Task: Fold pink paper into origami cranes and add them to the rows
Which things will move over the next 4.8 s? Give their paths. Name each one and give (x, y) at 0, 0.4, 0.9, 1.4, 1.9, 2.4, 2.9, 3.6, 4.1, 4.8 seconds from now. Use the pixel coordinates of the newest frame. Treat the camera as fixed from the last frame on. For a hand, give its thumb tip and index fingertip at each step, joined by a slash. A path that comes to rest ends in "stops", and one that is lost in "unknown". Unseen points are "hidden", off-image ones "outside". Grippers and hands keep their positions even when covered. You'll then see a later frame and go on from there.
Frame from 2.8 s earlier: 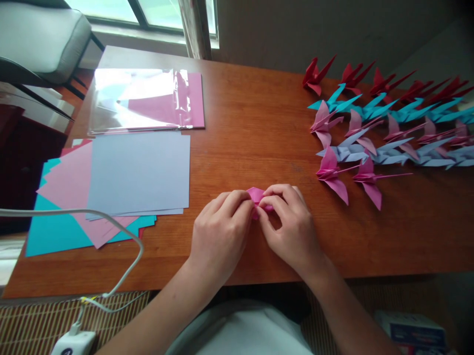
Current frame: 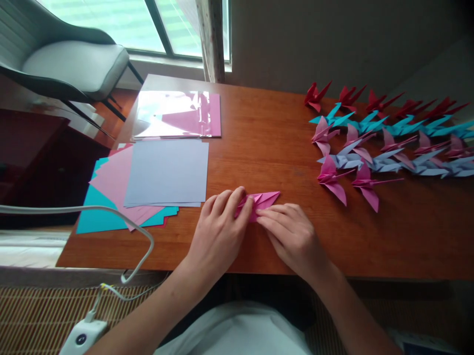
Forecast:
left hand: (242, 216)/(252, 199) (243, 221)/(252, 205) (242, 221)/(249, 209) (240, 221)/(250, 211) (245, 222)/(250, 217) (245, 222)/(248, 219) (244, 216)/(246, 220) stops
right hand: (268, 225)/(253, 222) (258, 224)/(248, 222) (255, 222)/(250, 205) (260, 220)/(252, 216) (257, 216)/(252, 216) (260, 218)/(252, 220) (257, 212)/(253, 216) (257, 211)/(255, 216) (258, 212)/(256, 218) (268, 211)/(258, 213)

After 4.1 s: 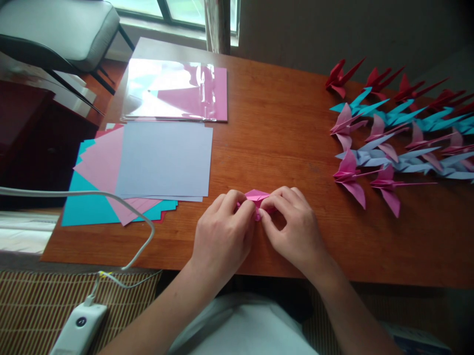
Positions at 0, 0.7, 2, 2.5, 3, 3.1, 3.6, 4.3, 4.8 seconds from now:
partly folded pink origami paper: (256, 200) (259, 203) (251, 203) (254, 205) (262, 212) (261, 213) (269, 224) (265, 210) (262, 204)
left hand: (252, 210)/(252, 215) (251, 210)/(252, 214) (262, 251)/(266, 224) (245, 245)/(263, 229) (240, 228)/(260, 217) (242, 227)/(261, 215) (248, 228)/(269, 219) (252, 205)/(255, 199) (251, 208)/(261, 198)
right hand: (266, 210)/(264, 217) (277, 210)/(266, 212) (264, 214)/(254, 199) (263, 222)/(262, 201) (273, 214)/(263, 208) (271, 217)/(262, 208) (278, 217)/(268, 221) (281, 210)/(275, 200) (272, 204)/(265, 194)

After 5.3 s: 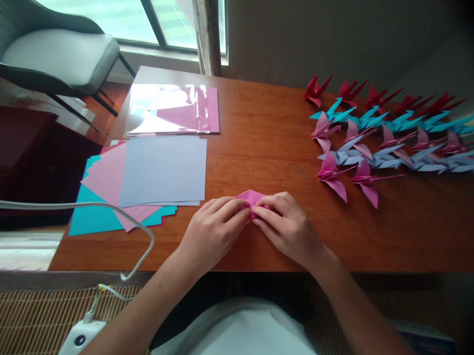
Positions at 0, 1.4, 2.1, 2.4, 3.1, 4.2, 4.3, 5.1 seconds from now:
left hand: (248, 218)/(252, 214) (246, 207)/(249, 210) (247, 206)/(250, 209) (249, 205)/(251, 209) (239, 209)/(253, 204) (254, 230)/(252, 204) (248, 225)/(254, 202) (245, 223)/(256, 211)
right hand: (259, 219)/(251, 213) (260, 206)/(259, 211) (261, 206)/(258, 210) (265, 207)/(256, 208) (263, 206)/(257, 205) (270, 225)/(258, 207) (263, 232)/(252, 213) (265, 216)/(257, 209)

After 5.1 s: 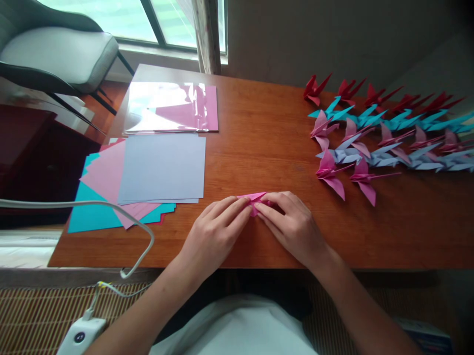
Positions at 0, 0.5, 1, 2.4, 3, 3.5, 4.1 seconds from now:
left hand: (243, 220)/(254, 209) (247, 216)/(254, 212) (248, 207)/(252, 209) (249, 204)/(251, 207) (250, 204)/(251, 208) (249, 204)/(250, 208) (240, 208)/(252, 203)
right hand: (263, 214)/(255, 207) (263, 213)/(255, 209) (261, 205)/(258, 209) (260, 205)/(257, 207) (259, 204)/(258, 207) (275, 207)/(260, 204) (266, 203)/(260, 204)

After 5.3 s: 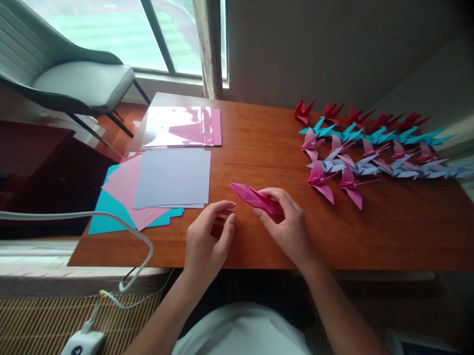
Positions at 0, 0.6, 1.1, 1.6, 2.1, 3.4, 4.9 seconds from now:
partly folded pink origami paper: (257, 199) (256, 191) (255, 192) (255, 199) (252, 195) (249, 192) (260, 195)
left hand: (234, 217)/(237, 207) (254, 202)/(260, 203) (255, 203)/(258, 203) (257, 206)/(257, 213) (253, 204)/(256, 209) (253, 205)/(259, 201) (257, 205)/(253, 204)
right hand: (259, 208)/(259, 195) (263, 200)/(261, 191) (261, 204)/(259, 192) (260, 201)/(257, 202) (263, 200)/(261, 198) (258, 204)/(254, 197) (267, 199)/(263, 199)

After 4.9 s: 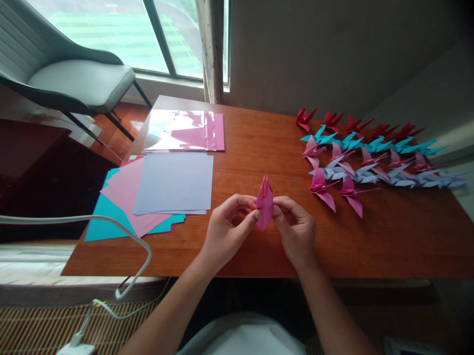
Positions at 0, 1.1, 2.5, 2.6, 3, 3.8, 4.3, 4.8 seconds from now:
partly folded pink origami paper: (264, 203) (260, 200) (257, 205) (257, 205) (260, 208) (255, 209) (254, 217) (261, 220)
left hand: (262, 213)/(258, 211) (257, 210)/(250, 200) (258, 210)/(261, 207) (259, 212)/(261, 207) (262, 217)/(263, 216) (260, 212)/(263, 207) (255, 211)/(263, 209) (265, 214)/(269, 221)
right hand: (271, 207)/(268, 207) (266, 209)/(263, 205) (265, 213)/(260, 210) (266, 213)/(261, 208) (266, 208)/(263, 205) (264, 201)/(258, 200) (263, 206)/(266, 192) (271, 200)/(266, 193)

